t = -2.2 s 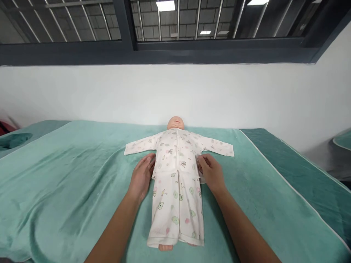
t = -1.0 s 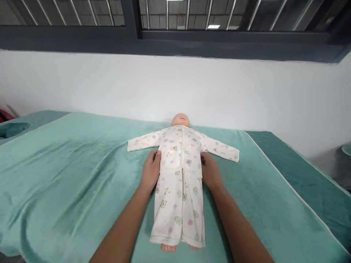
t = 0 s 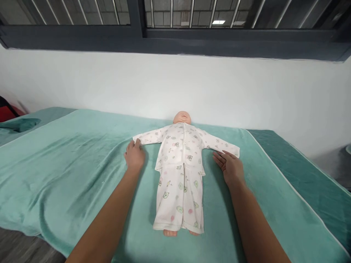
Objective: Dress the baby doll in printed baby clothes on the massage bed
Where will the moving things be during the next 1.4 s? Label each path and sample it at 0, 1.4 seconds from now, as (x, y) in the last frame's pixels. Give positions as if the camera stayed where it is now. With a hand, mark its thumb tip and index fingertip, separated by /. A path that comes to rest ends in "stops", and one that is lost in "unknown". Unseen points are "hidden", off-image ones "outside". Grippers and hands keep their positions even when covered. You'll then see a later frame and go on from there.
right hand: (220, 153)/(224, 150) (236, 151)/(238, 146)

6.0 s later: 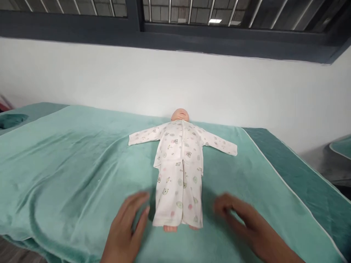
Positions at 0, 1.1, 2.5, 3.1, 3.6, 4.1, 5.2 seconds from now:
white baby garment with teal prints: hidden hidden hidden (142, 161) (184, 172) (233, 174) (245, 175)
left hand: (145, 211)/(148, 195) (160, 169)/(163, 167) unknown
right hand: (221, 206)/(217, 195) (204, 155)/(203, 150) (213, 153)/(209, 150) (173, 205)/(176, 153) (192, 190)/(189, 152) (248, 180)/(247, 165) (190, 124)/(190, 121)

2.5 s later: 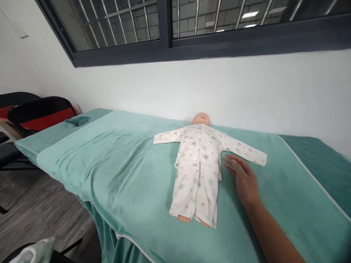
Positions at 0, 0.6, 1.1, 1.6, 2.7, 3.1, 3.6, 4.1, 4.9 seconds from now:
white baby garment with teal prints: hidden (163, 154) (197, 168) (254, 184) (273, 192) stops
right hand: (231, 159)/(228, 156) (185, 191)/(191, 153) (202, 183)/(203, 153) (274, 195)/(275, 179) (209, 129)/(209, 126) (208, 131)/(204, 128) (208, 131)/(203, 128) (207, 130)/(202, 129) (207, 131)/(203, 125)

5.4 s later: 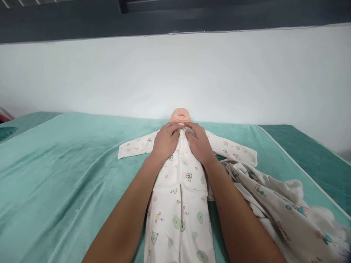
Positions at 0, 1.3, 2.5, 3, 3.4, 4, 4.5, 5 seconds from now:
white printed baby shirt: (182, 156) (180, 158) (179, 159) (179, 161) stops
left hand: (176, 130)/(186, 127) (179, 136)/(182, 136) (181, 150)/(183, 155) (182, 154)/(179, 157) (180, 153)/(178, 158) (177, 159)/(178, 159) (182, 162)/(184, 166) (179, 155)/(186, 149)
right hand: (188, 131)/(183, 123) (189, 144)/(184, 138) (191, 141)/(185, 152) (187, 142)/(182, 155) (185, 144)/(181, 156) (183, 146)/(182, 159) (187, 142)/(188, 153) (181, 147)/(185, 149)

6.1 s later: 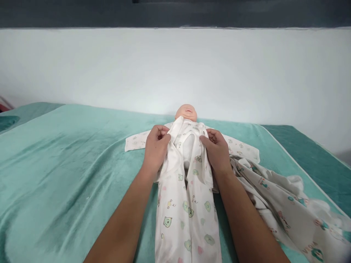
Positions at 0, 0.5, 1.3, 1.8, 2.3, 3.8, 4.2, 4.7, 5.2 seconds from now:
white printed baby shirt: (173, 152) (157, 152) (140, 146) (154, 155) (156, 156) (161, 157) (161, 154) (222, 158) (223, 160)
left hand: (169, 136)/(169, 131) (150, 138)/(153, 130) (165, 134)/(171, 125) (152, 132)/(159, 129) (152, 133)/(158, 128) (151, 136)/(153, 131) (145, 137)/(148, 133) (163, 134)/(169, 124) unknown
right hand: (201, 136)/(204, 132) (214, 140)/(216, 140) (204, 131)/(197, 125) (218, 130)/(211, 129) (197, 121)/(190, 117) (157, 132)/(158, 131) (184, 117)/(180, 113) (225, 138)/(221, 129) (228, 138)/(223, 135)

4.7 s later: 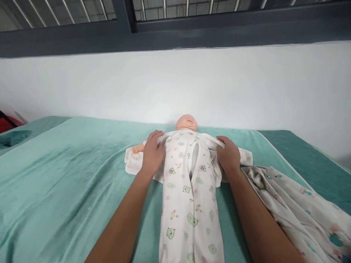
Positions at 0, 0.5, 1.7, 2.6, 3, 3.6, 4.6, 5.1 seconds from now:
baby doll: (187, 149) hidden (172, 132) (175, 142) (176, 147) stops
white printed baby shirt: (216, 165) (219, 167) (214, 163) (214, 166) (135, 165) stops
white printed baby pants: (190, 204) (190, 204) (190, 204) (190, 204) (190, 204) (177, 200) (178, 210) (180, 219)
right hand: (219, 145)/(216, 136) (223, 145)/(218, 142) (231, 149)/(229, 142) (232, 140)/(234, 138) (220, 142)/(214, 141) (188, 141)/(188, 138) (183, 147)/(189, 151) (192, 156)/(203, 164)

